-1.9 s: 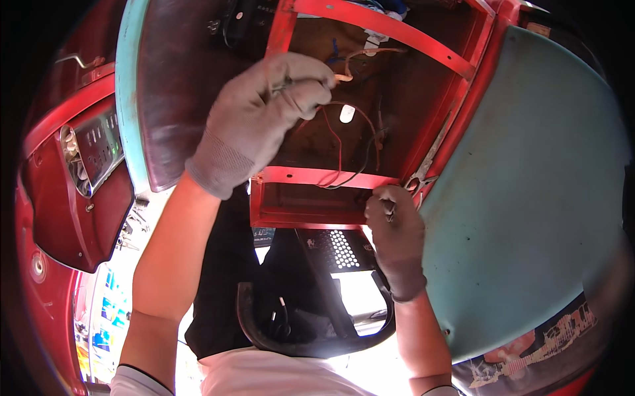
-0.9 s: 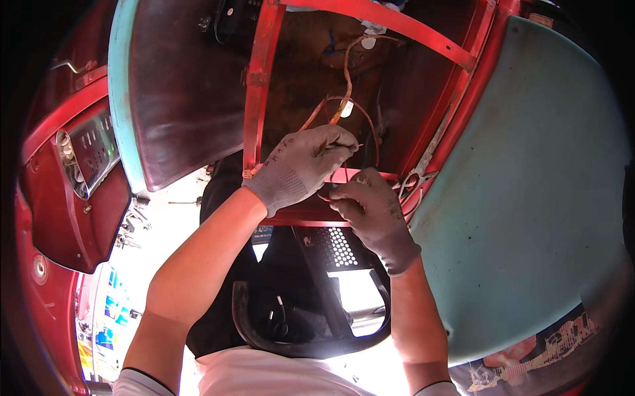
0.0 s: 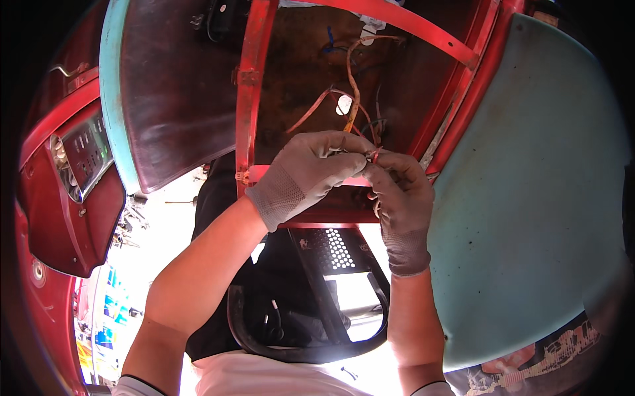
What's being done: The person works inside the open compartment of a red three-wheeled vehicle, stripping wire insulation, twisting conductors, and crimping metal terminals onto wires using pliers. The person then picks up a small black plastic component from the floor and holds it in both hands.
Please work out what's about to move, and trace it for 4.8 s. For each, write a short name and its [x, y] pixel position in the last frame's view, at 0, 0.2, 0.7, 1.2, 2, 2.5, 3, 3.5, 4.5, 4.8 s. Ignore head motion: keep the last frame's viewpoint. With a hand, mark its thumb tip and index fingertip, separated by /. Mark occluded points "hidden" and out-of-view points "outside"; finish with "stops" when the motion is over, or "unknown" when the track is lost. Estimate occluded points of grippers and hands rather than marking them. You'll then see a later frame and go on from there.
orange-yellow sheathed cable: [356, 97] [356, 97] [354, 98] [353, 100] [356, 101] [354, 102] [352, 100] [350, 101] [359, 114] [355, 110]
thin red wire: [361, 136] [361, 135] [358, 134] [363, 136] [333, 124] [363, 129] [361, 129] [345, 141] [357, 160] [353, 155]
left hand: [360, 161]/[370, 155] [359, 164]/[365, 157] [364, 173]/[365, 166] [363, 186]/[364, 180] [375, 178]/[376, 173] [368, 178]/[371, 168] [370, 181]/[369, 171] [366, 188]/[363, 182] [355, 207]/[363, 201] [363, 201]/[367, 191]
right hand: [374, 169]/[376, 159] [372, 175]/[374, 163] [372, 177]/[375, 171] [380, 178]/[382, 165] [369, 188]/[375, 162] [378, 186]/[396, 150] [377, 183]/[393, 149] [381, 190]/[395, 159] [385, 205]/[390, 218] [388, 213]/[398, 199]

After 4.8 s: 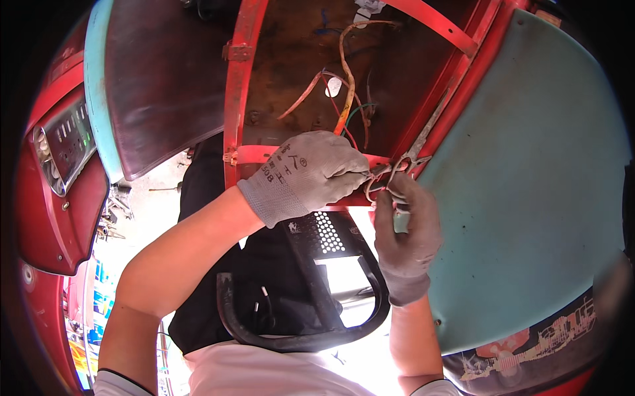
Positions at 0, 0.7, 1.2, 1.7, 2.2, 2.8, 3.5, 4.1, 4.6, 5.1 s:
orange-yellow sheathed cable: [351, 89] [361, 97] [358, 100] [365, 99] [367, 77] [357, 72] [358, 75] [363, 83] [357, 85] [356, 87]
thin red wire: [349, 135] [346, 118] [358, 145] [366, 148] [381, 118] [369, 100] [343, 105] stops
thin green wire: [355, 111] [355, 111] [355, 111] [355, 111] [355, 111] [382, 135] [381, 141] [377, 122] [370, 130] [372, 134]
left hand: [358, 183]/[361, 172] [364, 197]/[363, 187] [360, 200]/[368, 185] [360, 203]/[373, 189] [365, 145]/[373, 140] [363, 131]/[370, 122] [377, 139]/[387, 135] [387, 166]/[390, 158] [371, 178]/[374, 171] [369, 171]/[373, 172]
right hand: [383, 195]/[394, 181] [379, 192]/[383, 186] [394, 207]/[393, 197] [382, 200]/[369, 206] [336, 181]/[341, 162] [387, 157]/[377, 152] [384, 152]/[373, 151] [397, 170]/[410, 145] [384, 183]/[389, 169] [383, 182]/[388, 165]

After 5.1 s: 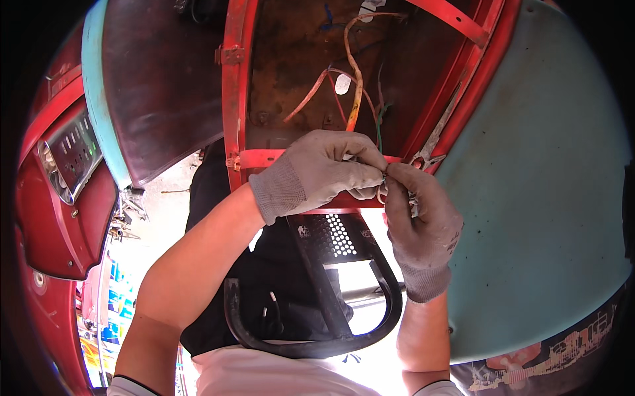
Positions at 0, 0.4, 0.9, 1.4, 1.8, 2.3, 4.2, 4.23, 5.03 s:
orange-yellow sheathed cable: [359, 84] [357, 85] [357, 85] [355, 86] [354, 77] [362, 77] [347, 47] [353, 49] [365, 50]
thin green wire: [379, 135] [373, 132] [369, 125] [370, 138] [370, 132] [379, 125] hidden hidden [402, 114]
left hand: [377, 175]/[381, 176] [367, 190]/[373, 179] [370, 189]/[377, 176] [354, 189]/[365, 184] [357, 178]/[364, 166] [368, 182]/[373, 173] [411, 144]/[414, 133] [412, 144]/[415, 133] [398, 125]/[399, 116]
right hand: [392, 186]/[396, 168] [389, 182]/[392, 172] [386, 186]/[388, 184] [382, 193]/[378, 209] [382, 179]/[390, 166] [381, 187]/[381, 188] [226, 191]/[224, 157] [229, 192]/[227, 156] [274, 208]/[268, 198]

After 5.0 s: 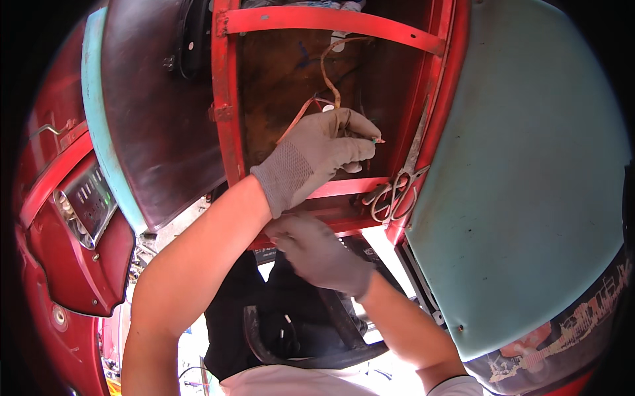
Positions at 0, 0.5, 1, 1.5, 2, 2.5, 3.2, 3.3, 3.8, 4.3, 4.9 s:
orange-yellow sheathed cable: [333, 90] [342, 94] [347, 95] [347, 96] [341, 96] [337, 89] [330, 87] [324, 89] [313, 98] [328, 95] [327, 98]
thin green wire: [375, 141] [389, 144] [390, 142] [388, 141] [373, 143] [360, 145] [354, 130] [348, 128] hidden hidden hidden
copper ring terminal: hidden [414, 141] [400, 141] [396, 139] [382, 125] [360, 136] [353, 141] [346, 138] [365, 125] [380, 141] [394, 151]
large metal scissors: [409, 170] [409, 170] [409, 170] [409, 170] [409, 170] [412, 165] [429, 67] [421, 67] stops
red-and-black handled pliers: [377, 194] [377, 194] [377, 194] [377, 194] [377, 194] [377, 194] [377, 194] [377, 194] [395, 232] [399, 192] [403, 194]
left hand: [372, 151]/[373, 143] [387, 153]/[389, 141] [390, 148]/[394, 134] [391, 147]/[394, 139] [366, 136]/[369, 124] [348, 147]/[351, 135] [340, 150]/[342, 138] [338, 151]/[341, 138] [352, 137]/[357, 127] [367, 153]/[370, 141] [378, 161]/[384, 146]
right hand: [280, 239]/[274, 232] [429, 136]/[419, 129] [418, 144]/[404, 132] [415, 143]/[396, 132] [395, 223]/[408, 214] [390, 183]/[413, 184] [420, 122]/[441, 120] [410, 165]/[428, 164] [403, 228]/[396, 202] [386, 211]/[384, 204] [402, 238]/[397, 223]

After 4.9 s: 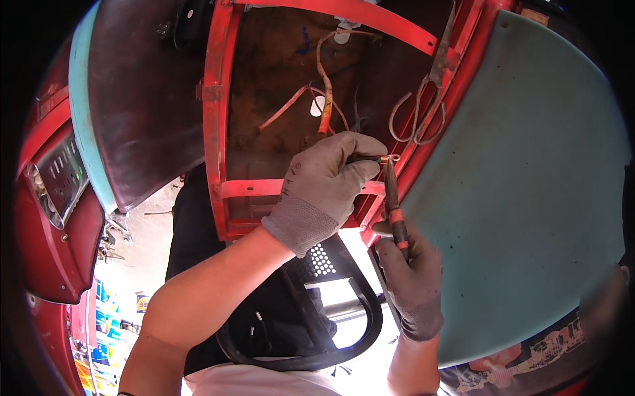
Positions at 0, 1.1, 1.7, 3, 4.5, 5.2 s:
copper ring terminal: [391, 158] [371, 150] [367, 173] [350, 137] [358, 139] [362, 156]
red-and-black handled pliers: [395, 206] [394, 210] [379, 212] [369, 185] [351, 190] [352, 201]
left hand: [373, 167]/[380, 151] [356, 159]/[363, 148] [349, 174]/[357, 170] [333, 142]/[344, 136] [343, 149]/[348, 136] [349, 166]/[355, 150]
right hand: [385, 248]/[381, 231] [392, 248]/[385, 224] [393, 244]/[389, 229] [375, 217]/[370, 189] [362, 233]/[354, 213] [356, 236]/[359, 195]

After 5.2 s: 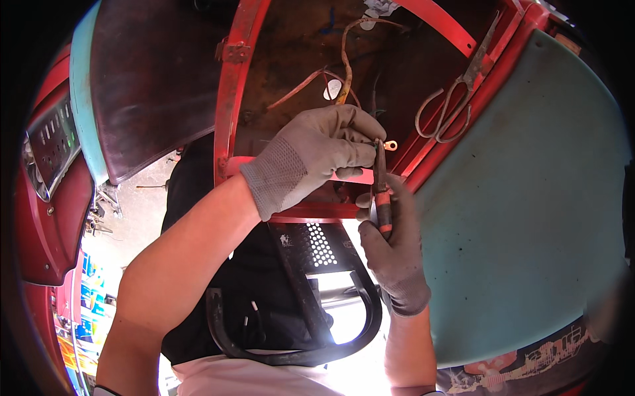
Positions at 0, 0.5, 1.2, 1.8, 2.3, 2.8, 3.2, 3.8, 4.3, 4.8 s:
orange-yellow sheathed cable: [348, 74] [347, 77] [337, 74] [337, 74] [337, 74] [341, 75] [346, 81] [343, 81] [340, 84] [336, 83]
thin green wire: hidden [372, 113] [339, 115] [340, 113] [335, 110] [352, 113] [356, 119] [352, 121] [351, 126] [351, 126]
copper ring terminal: [389, 146] [389, 152] [336, 145] [337, 143] [329, 139] [360, 145] [360, 154] hidden hidden hidden
red-and-black handled pliers: [382, 192] [382, 195] [330, 170] [329, 165] [322, 162] [351, 184] [362, 180] [363, 178] [354, 183] [358, 184]
left hand: [374, 153]/[381, 137] [382, 163]/[388, 148] [344, 184]/[349, 199] [340, 184]/[343, 192] [337, 183]/[340, 193] [347, 161]/[343, 143] [348, 165]/[352, 154] [351, 167]/[353, 156] [343, 173]/[348, 161] [342, 176]/[349, 170]
right hand: [368, 229]/[374, 185] [367, 230]/[362, 198] [315, 196]/[312, 195] [306, 191]/[308, 197] [303, 188]/[304, 194] [334, 212]/[327, 195] [352, 221]/[344, 221] [347, 212]/[339, 190] [334, 215]/[330, 194] [336, 210]/[333, 193]

